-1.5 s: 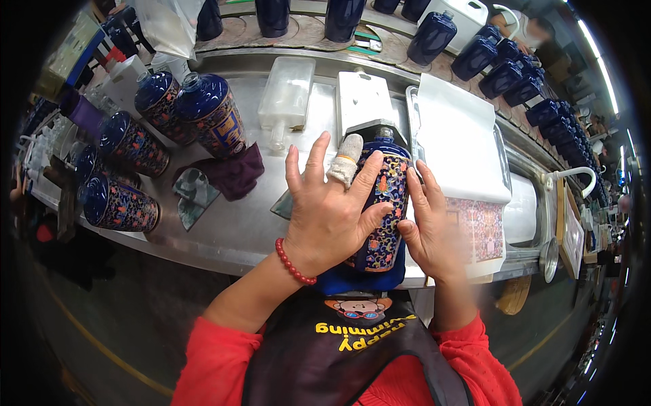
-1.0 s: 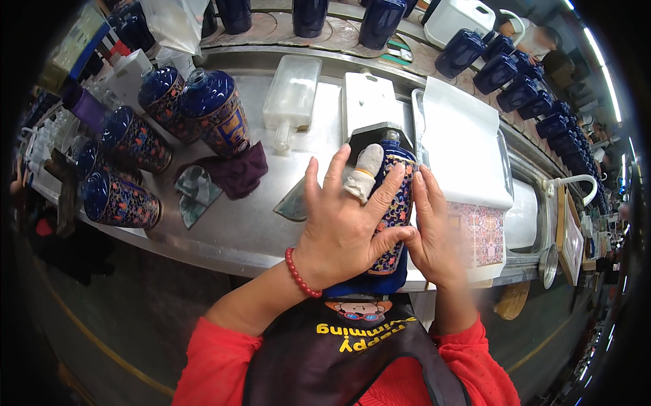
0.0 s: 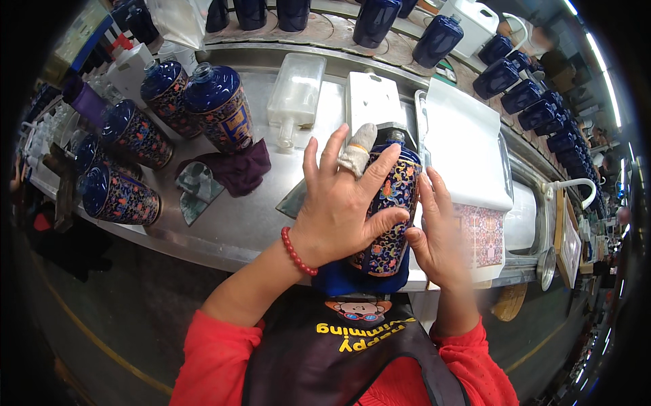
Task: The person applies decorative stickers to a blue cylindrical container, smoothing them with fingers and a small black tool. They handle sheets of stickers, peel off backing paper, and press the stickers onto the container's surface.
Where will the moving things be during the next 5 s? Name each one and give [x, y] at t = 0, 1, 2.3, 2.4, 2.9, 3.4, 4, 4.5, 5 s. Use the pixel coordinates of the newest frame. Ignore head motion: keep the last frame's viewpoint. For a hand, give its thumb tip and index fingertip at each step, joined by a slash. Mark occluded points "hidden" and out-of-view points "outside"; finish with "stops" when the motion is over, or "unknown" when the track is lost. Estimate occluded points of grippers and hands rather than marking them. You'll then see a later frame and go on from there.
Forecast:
left hand: [406, 221]/[396, 153] [405, 226]/[394, 161] [397, 268]/[389, 203] stops
right hand: [401, 231]/[418, 176] [399, 219]/[412, 169] [398, 218]/[410, 166] [401, 208]/[410, 159] [398, 199]/[399, 157] [401, 202]/[397, 157] [410, 216]/[417, 162] [394, 236]/[409, 182] [392, 234]/[408, 179]

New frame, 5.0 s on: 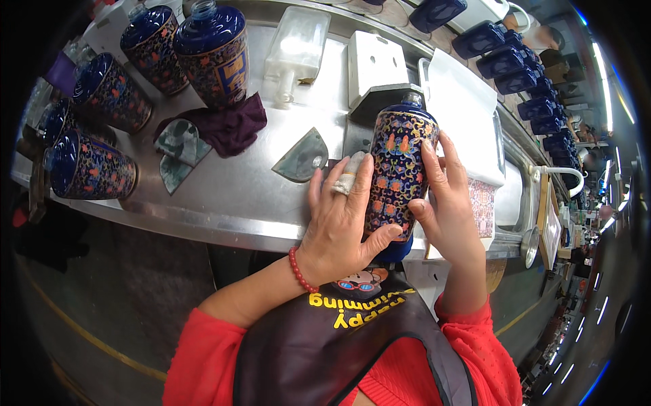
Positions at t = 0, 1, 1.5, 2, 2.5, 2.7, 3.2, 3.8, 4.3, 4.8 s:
black scraper card: hidden hidden hidden [474, 156] [463, 122] [462, 114] [458, 110] [448, 95] [445, 102] [469, 123]
left hand: [399, 234]/[363, 156] [390, 244]/[361, 166] [390, 239]/[359, 166] [382, 183]/[370, 139] [381, 122]/[387, 104] [383, 119]/[400, 101] [396, 125]/[407, 114] [382, 118]/[392, 105] [397, 133]/[405, 106] [409, 131]/[416, 118]
right hand: [403, 200]/[422, 144] [405, 211]/[427, 151] [421, 205]/[444, 147] [468, 144]/[477, 126] [455, 111]/[458, 96] [451, 103]/[449, 89] [445, 102]/[440, 85] [429, 91]/[418, 78] [430, 100]/[416, 85] [468, 111]/[458, 93]

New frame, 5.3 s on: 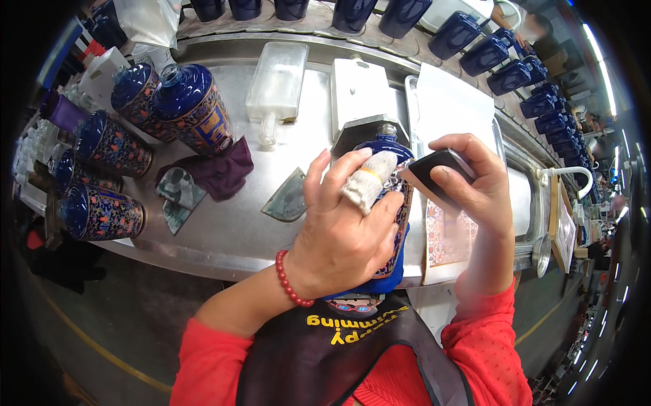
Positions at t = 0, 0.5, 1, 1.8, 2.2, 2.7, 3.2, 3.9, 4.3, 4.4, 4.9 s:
left hand: [384, 226]/[396, 196] [349, 209]/[373, 183] [355, 215]/[379, 185] [358, 211]/[382, 187] [366, 213]/[383, 183] [368, 214]/[383, 183] [368, 215]/[385, 182] [367, 215]/[385, 183] [354, 215]/[369, 190] [353, 213]/[367, 189] [349, 204]/[356, 180]
right hand: [433, 172]/[432, 149] [422, 176]/[424, 153] [425, 177]/[426, 155] [432, 177]/[432, 155] [429, 177]/[429, 155] [434, 179]/[433, 159] [435, 180]/[435, 160] [437, 182]/[438, 162] [440, 167]/[436, 153] [440, 165]/[434, 154] [427, 164]/[421, 152]

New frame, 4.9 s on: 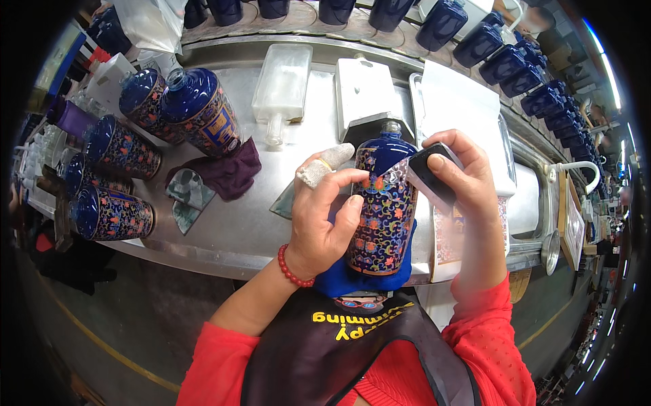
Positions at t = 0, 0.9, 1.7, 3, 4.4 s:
black scraper card: [435, 177] [451, 157] hidden hidden hidden
left hand: [354, 201]/[360, 177] [390, 213]/[384, 165] [388, 243]/[357, 165] [394, 212]/[380, 152] [397, 199]/[383, 146]
right hand: [429, 160]/[424, 148] [449, 137]/[449, 121] [402, 198]/[405, 150] [397, 207]/[410, 159] unknown

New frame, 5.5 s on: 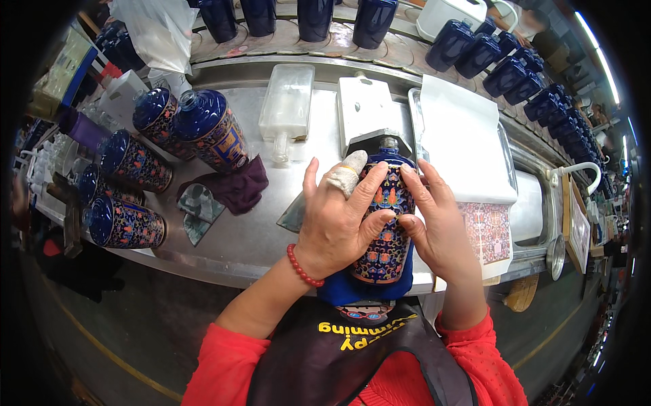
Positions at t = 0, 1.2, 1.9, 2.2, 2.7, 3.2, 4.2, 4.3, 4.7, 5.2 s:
left hand: [394, 215]/[382, 165] [378, 244]/[371, 190] [377, 269]/[371, 202] [376, 268]/[372, 201] [375, 273]/[373, 202] [376, 275]/[372, 203] [379, 275]/[373, 203] [379, 275]/[373, 202] [380, 274]/[372, 202] [385, 274]/[369, 200]
right hand: [395, 217]/[405, 170] [399, 239]/[404, 191] [391, 265]/[404, 206] [389, 270]/[404, 208] [387, 271]/[404, 209] [384, 269]/[404, 209] [383, 273]/[410, 203] unknown

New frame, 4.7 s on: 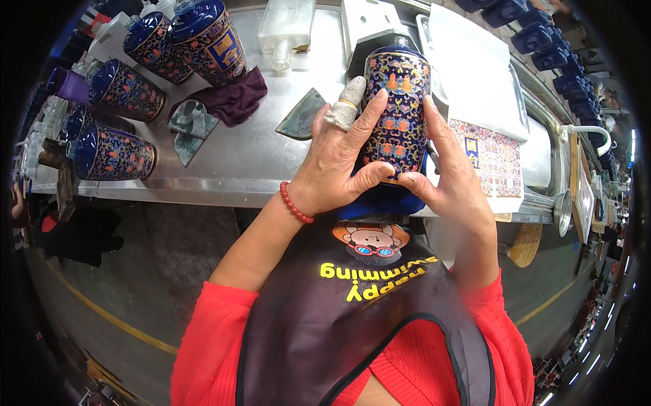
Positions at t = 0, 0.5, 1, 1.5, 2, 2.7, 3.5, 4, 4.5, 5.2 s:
small pale squeegee: hidden hidden hidden hidden hidden hidden hidden hidden [446, 163] [380, 110]
left hand: [395, 177]/[384, 95] [401, 180]/[381, 93] [401, 180]/[391, 102] [400, 179]/[384, 98] [392, 180]/[363, 98] [400, 218]/[389, 163] [380, 210]/[397, 189] [383, 203]/[400, 181] [380, 205]/[397, 183] [386, 210]/[399, 184]
right hand: [396, 181]/[426, 100] [396, 180]/[426, 101] [405, 165]/[415, 108] [403, 163]/[415, 107] [403, 165]/[416, 106] [408, 162]/[415, 107] [413, 152]/[415, 106] [422, 191]/[422, 152] [437, 180]/[439, 159] [393, 125]/[393, 115]

